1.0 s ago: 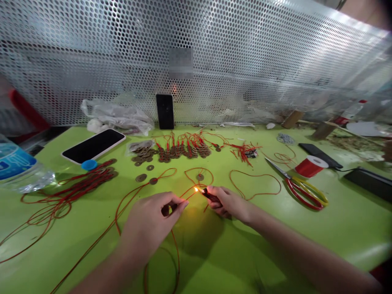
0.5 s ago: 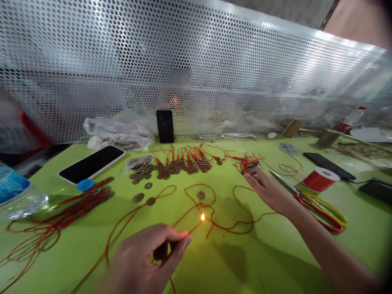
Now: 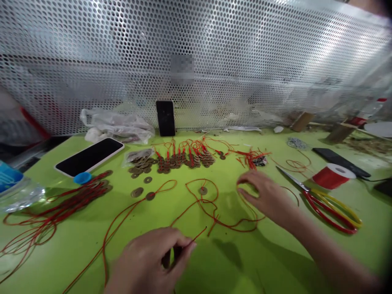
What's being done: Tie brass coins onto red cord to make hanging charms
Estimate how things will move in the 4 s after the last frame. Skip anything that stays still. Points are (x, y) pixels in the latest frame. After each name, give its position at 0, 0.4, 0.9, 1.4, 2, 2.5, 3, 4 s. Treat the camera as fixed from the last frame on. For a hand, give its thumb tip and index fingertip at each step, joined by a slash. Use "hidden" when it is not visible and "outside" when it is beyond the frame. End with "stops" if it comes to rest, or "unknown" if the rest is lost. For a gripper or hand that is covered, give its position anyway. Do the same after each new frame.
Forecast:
red lighter: (257, 178) (260, 187) stops
right hand: (240, 190)/(240, 188) (212, 231)/(210, 231) (212, 231)/(212, 229) (211, 231)/(212, 230) (212, 232)/(213, 231) (213, 232)/(214, 232) (214, 234)/(215, 232) (215, 235)/(218, 235)

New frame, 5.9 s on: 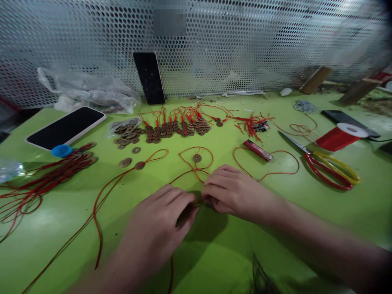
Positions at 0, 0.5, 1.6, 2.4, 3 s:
left hand: (194, 205)/(197, 205) (194, 206)/(195, 209) (192, 207)/(194, 206) (193, 207)/(194, 205) (184, 201)/(190, 206)
right hand: (206, 198)/(207, 197) (208, 200)/(206, 201) (212, 206)/(207, 205) (206, 202)/(201, 201) (208, 198)/(202, 199)

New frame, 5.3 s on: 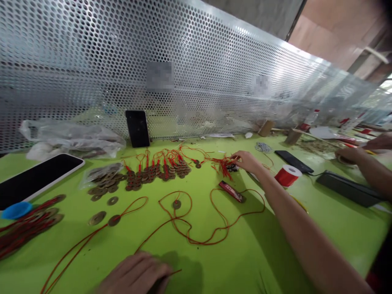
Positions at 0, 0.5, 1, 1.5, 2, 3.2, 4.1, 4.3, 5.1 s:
red lighter: (232, 191) (232, 191) (232, 191) (232, 191) (228, 195) (204, 212) (186, 227) stops
red cord with a brass coin: hidden hidden hidden (172, 223) (172, 225) (166, 225) (164, 227) stops
right hand: (235, 160)/(231, 159) (233, 159)/(232, 160) (231, 161)/(229, 161) (215, 213)/(210, 211) (222, 206)/(223, 199) (200, 201)/(205, 221) (181, 216)/(195, 236) stops

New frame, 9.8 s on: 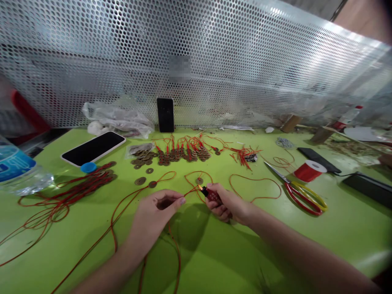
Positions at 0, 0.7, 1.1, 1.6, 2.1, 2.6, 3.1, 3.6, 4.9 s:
red lighter: (210, 194) (211, 193) (233, 177) (259, 171) (263, 177) stops
left hand: (186, 199)/(184, 200) (187, 198)/(183, 199) (184, 197)/(178, 198) (179, 197)/(174, 198) (180, 197)/(175, 198) (183, 199)/(177, 198) (190, 212)/(189, 214) (192, 225)/(193, 226) (202, 235)/(208, 231)
right hand: (204, 187)/(215, 201) (206, 183)/(216, 203) (231, 169)/(234, 186) (264, 173)/(263, 173) (239, 186)/(236, 189) (242, 209)/(237, 210) (254, 228)/(250, 236) (224, 241)/(220, 239) (226, 236)/(221, 238)

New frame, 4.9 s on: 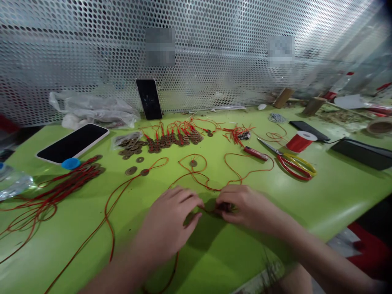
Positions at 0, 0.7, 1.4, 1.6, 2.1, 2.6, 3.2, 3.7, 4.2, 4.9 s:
scissors with red and yellow handles: (284, 157) (284, 157) (284, 157) (283, 153) (302, 154) (255, 226) (257, 227) (259, 225) (257, 228) (298, 215)
left hand: (197, 213)/(203, 209) (199, 213)/(206, 210) (196, 206)/(199, 206) (195, 206)/(196, 208) (196, 205)/(195, 208) (195, 213)/(205, 206) (196, 213)/(205, 207) (197, 211)/(204, 208) (200, 210)/(204, 207) (204, 207)/(203, 213)
right hand: (221, 210)/(217, 213) (223, 211)/(217, 213) (238, 188)/(234, 184) (278, 159)/(280, 149) (299, 169)/(297, 153) (281, 250)/(248, 220) (284, 255)/(249, 224) (281, 249)/(252, 218) (284, 254)/(250, 226) (315, 244)/(297, 208)

